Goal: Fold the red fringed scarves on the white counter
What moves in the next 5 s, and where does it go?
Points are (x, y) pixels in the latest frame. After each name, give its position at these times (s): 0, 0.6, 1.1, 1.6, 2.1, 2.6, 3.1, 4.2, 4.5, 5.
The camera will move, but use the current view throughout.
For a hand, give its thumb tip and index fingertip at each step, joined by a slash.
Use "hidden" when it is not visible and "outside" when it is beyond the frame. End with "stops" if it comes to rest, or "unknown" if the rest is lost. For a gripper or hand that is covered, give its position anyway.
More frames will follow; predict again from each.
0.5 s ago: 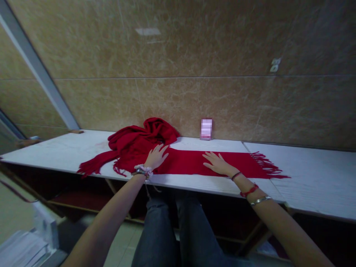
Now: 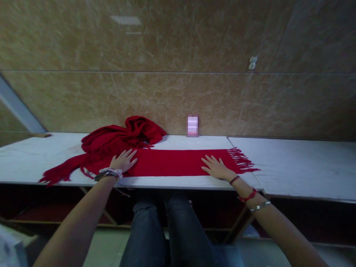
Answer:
red fringed scarf: (170, 162) (169, 162) (170, 162) (170, 163) (169, 164) (170, 169) (170, 168) (172, 170) (167, 167) (168, 165)
left hand: (137, 158)/(137, 151) (168, 156)/(168, 151) (167, 155)/(170, 149) (163, 154)/(167, 153) (157, 154)/(161, 153) (155, 175)/(163, 174) (157, 168)/(165, 169) (168, 170)/(170, 170) (193, 168)/(194, 160) (188, 165)/(192, 156)
right hand: (203, 168)/(202, 159) (215, 159)/(214, 152) (210, 151)/(206, 146) (213, 152)/(209, 149) (226, 152)/(224, 152) (232, 170)/(230, 173) (235, 167)/(231, 168) (239, 169)/(232, 171) (206, 162)/(202, 158) (207, 160)/(203, 155)

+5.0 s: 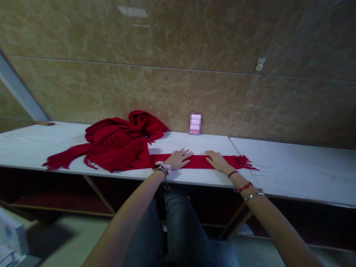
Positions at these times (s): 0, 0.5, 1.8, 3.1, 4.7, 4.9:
left hand: (189, 161)/(193, 153) (185, 159)/(191, 157) (182, 158)/(188, 156) (183, 158)/(185, 153) stops
right hand: (208, 158)/(204, 153) (208, 159)/(205, 157) (205, 160)/(202, 155) (220, 155)/(219, 151) (227, 156)/(225, 152) (235, 153)/(232, 150)

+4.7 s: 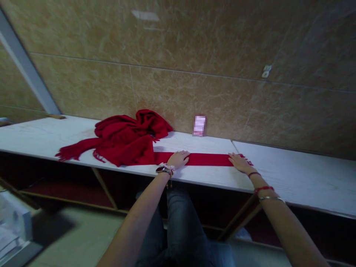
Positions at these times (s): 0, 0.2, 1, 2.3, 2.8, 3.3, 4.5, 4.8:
red fringed scarf: (169, 158) (169, 158) (170, 157) (170, 158) (170, 158) (169, 157) (191, 159) (203, 158)
left hand: (188, 158)/(190, 154) (188, 158)/(190, 154) (207, 159)/(208, 155) (206, 159)/(208, 155) (205, 158)/(204, 153) (182, 157)/(183, 152) (191, 159)/(191, 154) (190, 159)/(191, 155)
right hand: (229, 159)/(227, 155) (237, 156)/(234, 153) (227, 156)/(229, 156) (230, 160)/(233, 159) (210, 157)/(208, 153) (211, 158)/(208, 153) (215, 159)/(211, 154) (228, 159)/(224, 154)

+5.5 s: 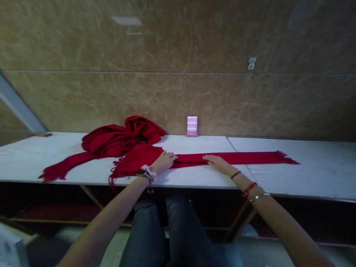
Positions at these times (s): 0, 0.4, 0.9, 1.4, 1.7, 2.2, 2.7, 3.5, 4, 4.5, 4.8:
left hand: (174, 162)/(178, 159) (172, 162)/(176, 163) (170, 164)/(178, 163) (166, 164)/(175, 164) (164, 164)/(171, 166) (190, 167)/(193, 164) (193, 171)/(196, 164) (190, 168)/(189, 160) (216, 163)/(216, 157) (215, 164)/(216, 158) (213, 162)/(213, 158)
right hand: (207, 163)/(201, 159) (211, 159)/(202, 157) (215, 158)/(205, 155) (217, 164)/(207, 160) (219, 165)/(209, 163) (217, 166)/(208, 164) (207, 161)/(203, 159) (239, 158)/(237, 153) (225, 162)/(221, 155) unknown

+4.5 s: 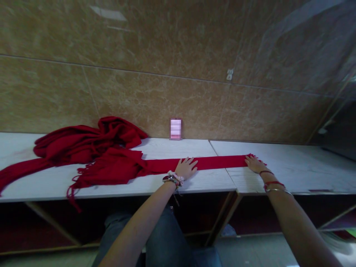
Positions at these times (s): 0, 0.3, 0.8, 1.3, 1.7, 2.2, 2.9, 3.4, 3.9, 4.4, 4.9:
left hand: (197, 168)/(198, 162) (195, 166)/(195, 162) (165, 168)/(167, 162) (164, 168)/(166, 163) (160, 170)/(163, 165) (136, 174)/(146, 167) (131, 178)/(133, 177) (145, 178)/(151, 176) (148, 176)/(152, 174) (138, 177)/(146, 176) (141, 177)/(151, 176)

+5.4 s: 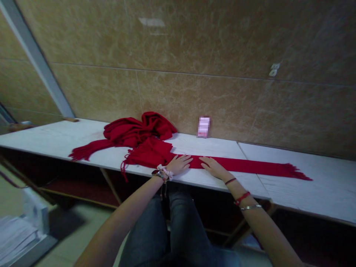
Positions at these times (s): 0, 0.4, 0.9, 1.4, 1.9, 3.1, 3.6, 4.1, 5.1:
left hand: (189, 165)/(193, 160) (183, 162)/(185, 156) (186, 164)/(188, 163) (187, 164)/(190, 162) (192, 168)/(195, 163) (188, 159)/(186, 155) (222, 166)/(220, 159) (221, 166)/(220, 160) (172, 160)/(175, 150)
right hand: (201, 165)/(197, 160) (205, 165)/(201, 158) (205, 164)/(201, 159) (202, 164)/(199, 158) (203, 164)/(199, 159) (251, 164)/(248, 159) (235, 166)/(231, 160) (272, 165)/(272, 161) (218, 167)/(213, 161)

